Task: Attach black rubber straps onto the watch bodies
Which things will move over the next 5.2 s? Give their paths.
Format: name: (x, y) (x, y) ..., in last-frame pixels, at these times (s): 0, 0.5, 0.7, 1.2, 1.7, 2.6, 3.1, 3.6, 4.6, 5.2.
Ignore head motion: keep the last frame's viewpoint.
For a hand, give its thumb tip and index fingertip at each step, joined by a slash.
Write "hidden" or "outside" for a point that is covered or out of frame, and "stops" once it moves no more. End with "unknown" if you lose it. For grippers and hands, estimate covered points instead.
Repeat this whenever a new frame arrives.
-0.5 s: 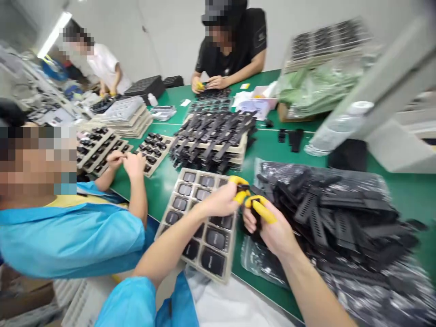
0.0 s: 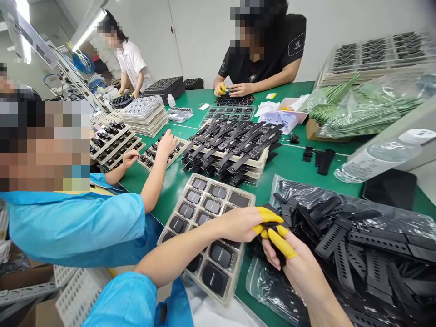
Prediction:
black square watch body: (270, 223) (270, 223) (270, 223) (270, 224) (262, 225) stops
black rubber watch straps: (276, 247) (278, 241) (278, 238) (281, 239) (274, 240) (274, 245) (276, 242) (278, 246) (280, 244) (278, 240)
left hand: (258, 226)/(280, 221) (261, 227)/(280, 219) (261, 226)/(276, 218) (270, 231)/(279, 218) (262, 235)/(262, 226) (261, 235)/(262, 223) (259, 233)/(262, 225) (261, 237)/(259, 224) (262, 237)/(258, 229) (262, 233)/(262, 227)
right hand: (269, 231)/(266, 241) (275, 229)/(272, 242) (277, 227)/(278, 246) (278, 226)/(280, 247) (270, 228)/(278, 249) (274, 226)/(269, 241) (272, 226)/(276, 246) (271, 226)/(268, 229) (275, 226)/(272, 228) (275, 228)/(272, 229)

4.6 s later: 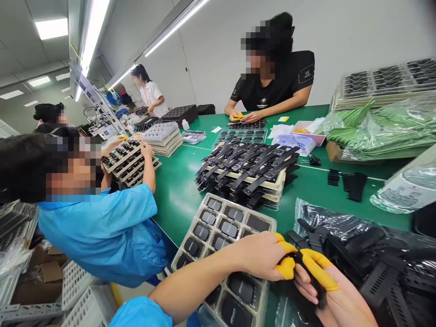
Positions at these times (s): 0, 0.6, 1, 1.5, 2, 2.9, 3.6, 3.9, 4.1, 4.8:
black square watch body: (290, 257) (291, 254) (290, 252) (294, 254) (282, 241) (275, 231) (287, 252) (290, 249) (291, 251) (292, 255)
black rubber watch straps: (312, 280) (309, 275) (305, 276) (311, 279) (304, 275) (302, 272) (309, 278) (308, 272) (308, 271) (306, 276)
left hand: (290, 271)/(285, 260) (290, 266)/(289, 259) (287, 261)/(291, 259) (289, 258)/(302, 261) (305, 256)/(291, 241) (280, 237)/(286, 227) (276, 250)/(305, 251) (279, 251)/(306, 248) (286, 257)/(309, 249) (294, 265)/(311, 252)
right hand: (303, 257)/(300, 260) (303, 259)/(301, 261) (298, 256)/(298, 258) (304, 257)/(301, 258) (301, 261)/(299, 281) (296, 252)/(296, 258) (296, 256)/(294, 265) (301, 254)/(302, 267) (303, 255)/(303, 269) (303, 258)/(303, 273)

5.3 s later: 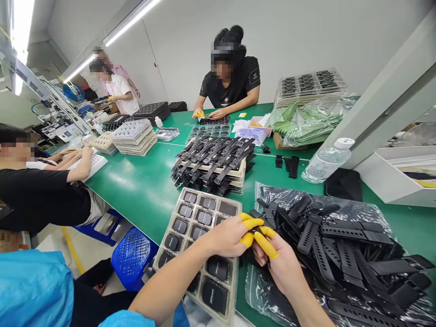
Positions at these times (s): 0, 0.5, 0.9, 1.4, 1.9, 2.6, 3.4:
black square watch body: (253, 230) (242, 215) (244, 215) (246, 219) (247, 219) (247, 221) (220, 193)
black rubber watch straps: (261, 240) (255, 227) (257, 227) (259, 229) (259, 229) (260, 229) (236, 208)
left hand: (252, 237)/(264, 223) (243, 221)/(251, 207) (244, 222)/(253, 210) (246, 226)/(256, 213) (247, 226)/(255, 213) (249, 228)/(258, 213) (218, 196)/(225, 198)
right hand: (256, 233)/(256, 238) (251, 234)/(252, 239) (252, 234)/(254, 238) (250, 235)/(252, 236) (250, 235)/(253, 237) (249, 236)/(254, 240) (249, 226)/(246, 230)

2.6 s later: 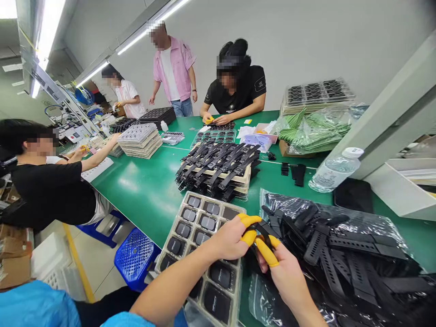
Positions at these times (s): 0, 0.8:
black square watch body: (252, 227) (224, 198)
black rubber watch straps: (265, 236) (240, 213)
left hand: (254, 234)/(263, 220) (223, 201)/(229, 203)
right hand: (253, 243)/(259, 247) (253, 233)/(250, 236)

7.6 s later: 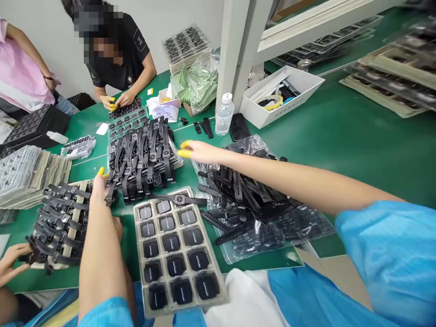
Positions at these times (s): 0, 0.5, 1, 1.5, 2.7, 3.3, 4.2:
black square watch body: (163, 206) (163, 206) (162, 209) (206, 224) (211, 227) (206, 231) (213, 227)
black rubber watch straps: hidden (202, 191) (231, 189) (225, 247) (225, 239) (224, 235) (228, 248)
left hand: (105, 167)/(111, 167) (142, 202)/(145, 198) (161, 211)/(161, 210) (205, 232)/(212, 216) (210, 236)/(216, 213) (212, 233)/(210, 225) (207, 231)/(218, 216)
right hand: (177, 154)/(180, 152) (202, 194)/(203, 188) (217, 191)/(218, 191) (211, 233)/(220, 246) (214, 226)/(216, 230) (219, 226)/(219, 236) (216, 232)/(218, 234)

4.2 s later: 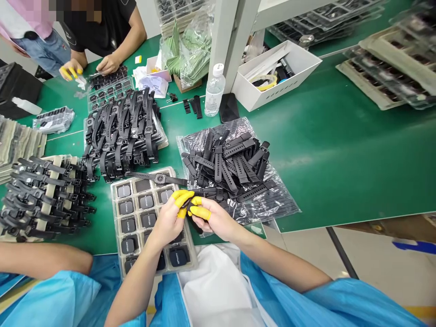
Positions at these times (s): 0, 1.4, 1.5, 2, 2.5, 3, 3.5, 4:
black square watch body: (187, 203) (183, 209) (179, 204) (133, 189) (139, 188) stops
black rubber watch straps: (198, 221) (199, 213) (194, 204) (151, 189) (158, 191) stops
black square watch body: (124, 191) (124, 191) (124, 191) (124, 191) (125, 191) (108, 196) (181, 202) (181, 204)
black rubber watch straps: hidden hidden hidden hidden (221, 146) (228, 151) (192, 223) (191, 217)
left hand: (182, 207)/(194, 193) (186, 214)/(191, 193) (174, 210)/(178, 190) (119, 187)/(129, 185) (124, 198)/(128, 191) (114, 201)/(112, 192) (177, 209)/(187, 195) (176, 209)/(185, 193)
right hand: (189, 208)/(192, 210) (190, 208)/(192, 209) (188, 210)/(188, 208) (163, 192)/(159, 187) (209, 149)/(216, 142) (213, 149)/(227, 147) (180, 215)/(183, 218) (182, 209)/(185, 211)

